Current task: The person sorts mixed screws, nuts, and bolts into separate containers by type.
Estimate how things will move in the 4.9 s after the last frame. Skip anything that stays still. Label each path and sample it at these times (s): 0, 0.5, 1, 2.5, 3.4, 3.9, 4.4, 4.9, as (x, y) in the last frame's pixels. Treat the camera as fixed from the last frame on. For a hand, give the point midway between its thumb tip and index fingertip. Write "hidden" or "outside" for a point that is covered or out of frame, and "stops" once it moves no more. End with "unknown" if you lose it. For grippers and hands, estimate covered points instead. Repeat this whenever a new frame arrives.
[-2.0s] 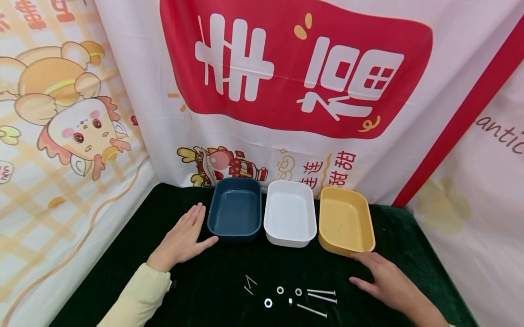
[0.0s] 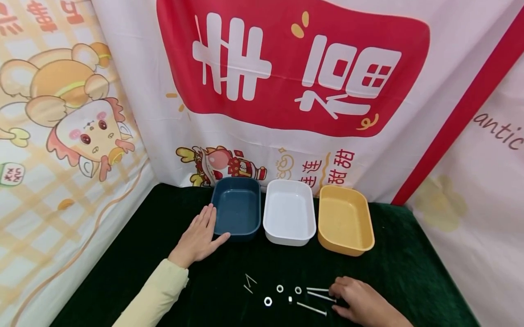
long silver bolt: (322, 296) (322, 296) (323, 298) (317, 247) (271, 215) (256, 201) (246, 198) (239, 207)
right hand: (327, 304) (327, 306) (327, 303) (320, 250) (275, 216) (260, 203) (249, 201) (241, 208)

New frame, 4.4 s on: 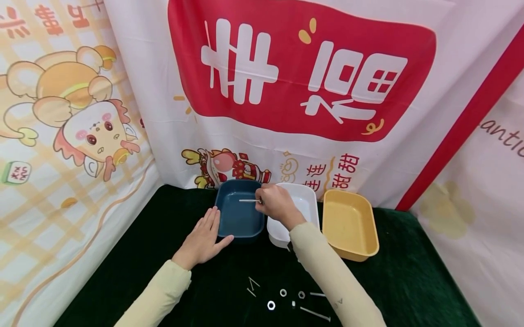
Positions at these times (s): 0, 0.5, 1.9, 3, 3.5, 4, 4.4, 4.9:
long silver bolt: (251, 201) (244, 209) (236, 233) stops
right hand: (254, 203) (246, 210) (263, 214) (313, 248) (321, 271) (326, 283) (327, 291) (327, 297)

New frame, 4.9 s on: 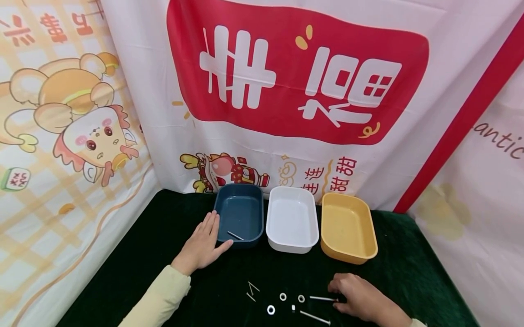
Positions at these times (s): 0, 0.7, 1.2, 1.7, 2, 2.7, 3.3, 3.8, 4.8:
long silver bolt: (324, 299) (325, 298) (325, 299) (326, 294) (323, 288) (308, 262) (292, 240) (276, 226) (245, 220)
right hand: (327, 300) (328, 302) (329, 302) (329, 296) (326, 289) (311, 263) (294, 241) (279, 227) (247, 221)

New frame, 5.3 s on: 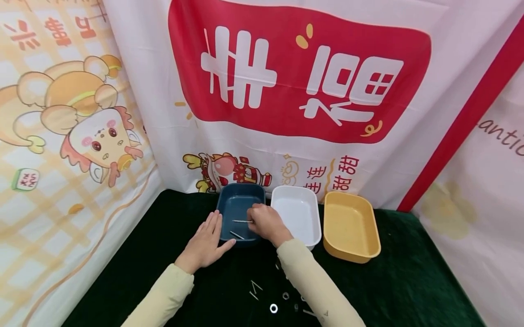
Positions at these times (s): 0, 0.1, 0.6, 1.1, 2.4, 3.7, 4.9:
long silver bolt: (244, 222) (239, 227) (240, 233) stops
long silver bolt: (310, 313) (310, 313) (310, 313) (310, 313) (310, 313) (310, 313) (321, 315)
right hand: (246, 222) (244, 220) (250, 220) (269, 230) (325, 294) (323, 323) (326, 318)

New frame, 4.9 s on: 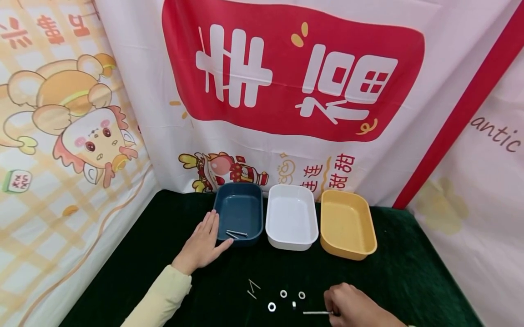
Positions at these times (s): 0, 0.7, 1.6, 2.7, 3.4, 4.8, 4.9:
long silver bolt: (318, 312) (318, 295) (303, 246) (262, 213) (249, 211) (243, 230) (243, 230)
right hand: (324, 315) (325, 296) (310, 250) (269, 216) (253, 214) (268, 209) (271, 211)

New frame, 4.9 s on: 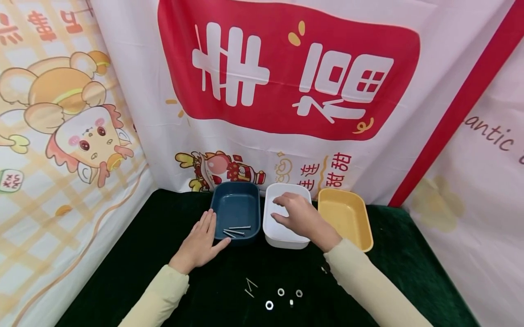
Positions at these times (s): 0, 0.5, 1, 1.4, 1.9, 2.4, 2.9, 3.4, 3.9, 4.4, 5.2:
right hand: (268, 210) (286, 221) (300, 222) (298, 226) unknown

